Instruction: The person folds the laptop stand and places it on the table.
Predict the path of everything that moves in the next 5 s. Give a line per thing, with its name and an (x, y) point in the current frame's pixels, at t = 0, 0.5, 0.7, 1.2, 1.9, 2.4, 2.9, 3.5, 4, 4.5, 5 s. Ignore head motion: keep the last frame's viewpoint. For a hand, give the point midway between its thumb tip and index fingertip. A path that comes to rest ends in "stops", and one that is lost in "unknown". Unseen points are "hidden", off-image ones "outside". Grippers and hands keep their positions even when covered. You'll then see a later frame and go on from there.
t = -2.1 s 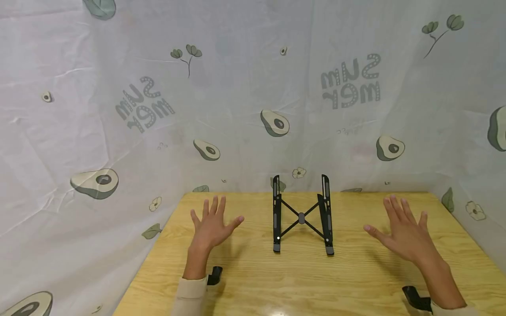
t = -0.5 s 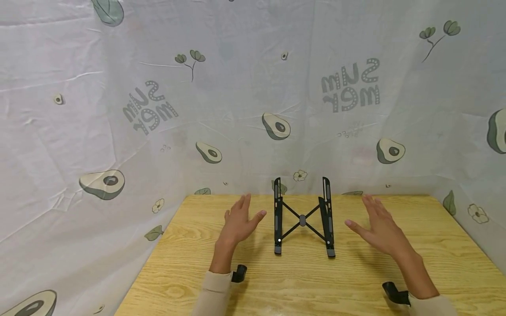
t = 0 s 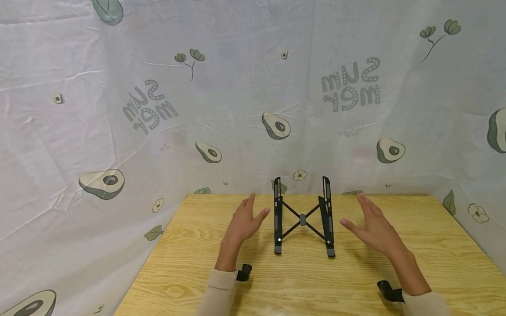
left hand: (256, 201) (263, 200) (266, 200) (270, 201) (273, 201) stops
right hand: (344, 207) (337, 204) (336, 204) (330, 204) (326, 205) stops

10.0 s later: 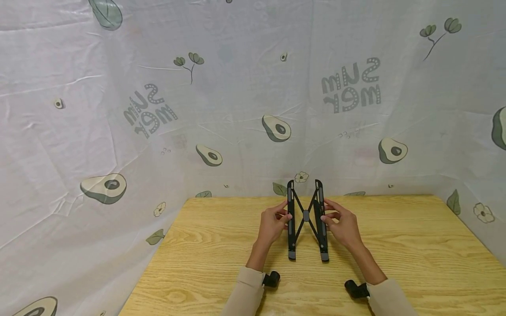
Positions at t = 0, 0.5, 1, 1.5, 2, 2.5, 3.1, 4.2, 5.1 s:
left hand: (284, 207) (285, 207) (286, 208) (288, 208) (289, 209) (289, 209) (293, 209) stops
right hand: (317, 208) (316, 208) (315, 209) (313, 209) (312, 209) (310, 209) stops

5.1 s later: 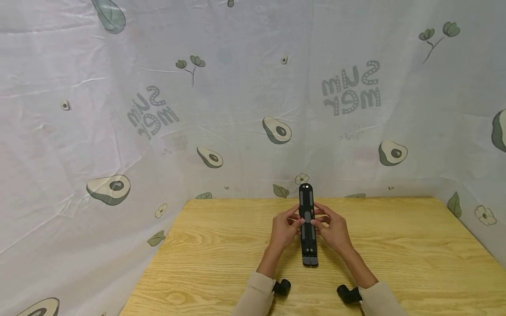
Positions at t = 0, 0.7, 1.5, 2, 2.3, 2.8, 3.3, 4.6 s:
left hand: (296, 211) (296, 230) (297, 239) (296, 239) (296, 239) (296, 238) (295, 237) (291, 231)
right hand: (307, 212) (309, 202) (305, 189) (306, 189) (307, 189) (310, 190) (313, 190) (320, 194)

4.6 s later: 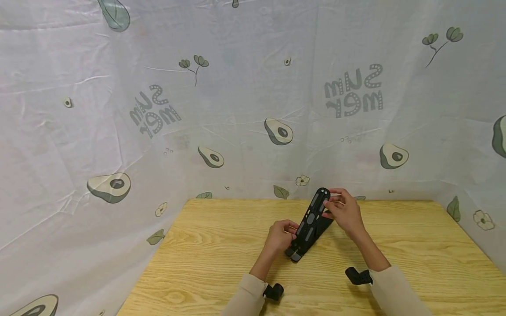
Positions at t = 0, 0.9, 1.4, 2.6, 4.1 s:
left hand: (291, 232) (288, 229) (287, 228) (286, 224) (284, 221)
right hand: (320, 196) (322, 199) (323, 200) (322, 204) (319, 212)

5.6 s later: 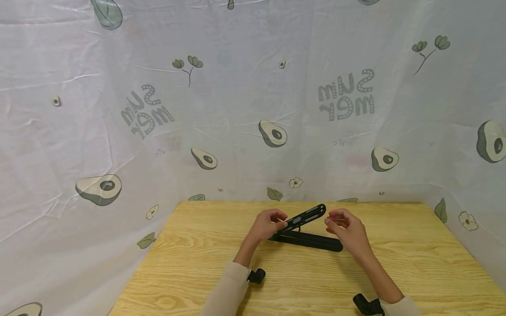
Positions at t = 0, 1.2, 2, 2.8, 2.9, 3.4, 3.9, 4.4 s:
left hand: (281, 221) (278, 231) (279, 230) (279, 226) (279, 226) (279, 224) (279, 221) (279, 219)
right hand: (320, 217) (327, 234) (326, 236) (326, 239) (326, 240) (324, 245) (322, 248) (319, 252)

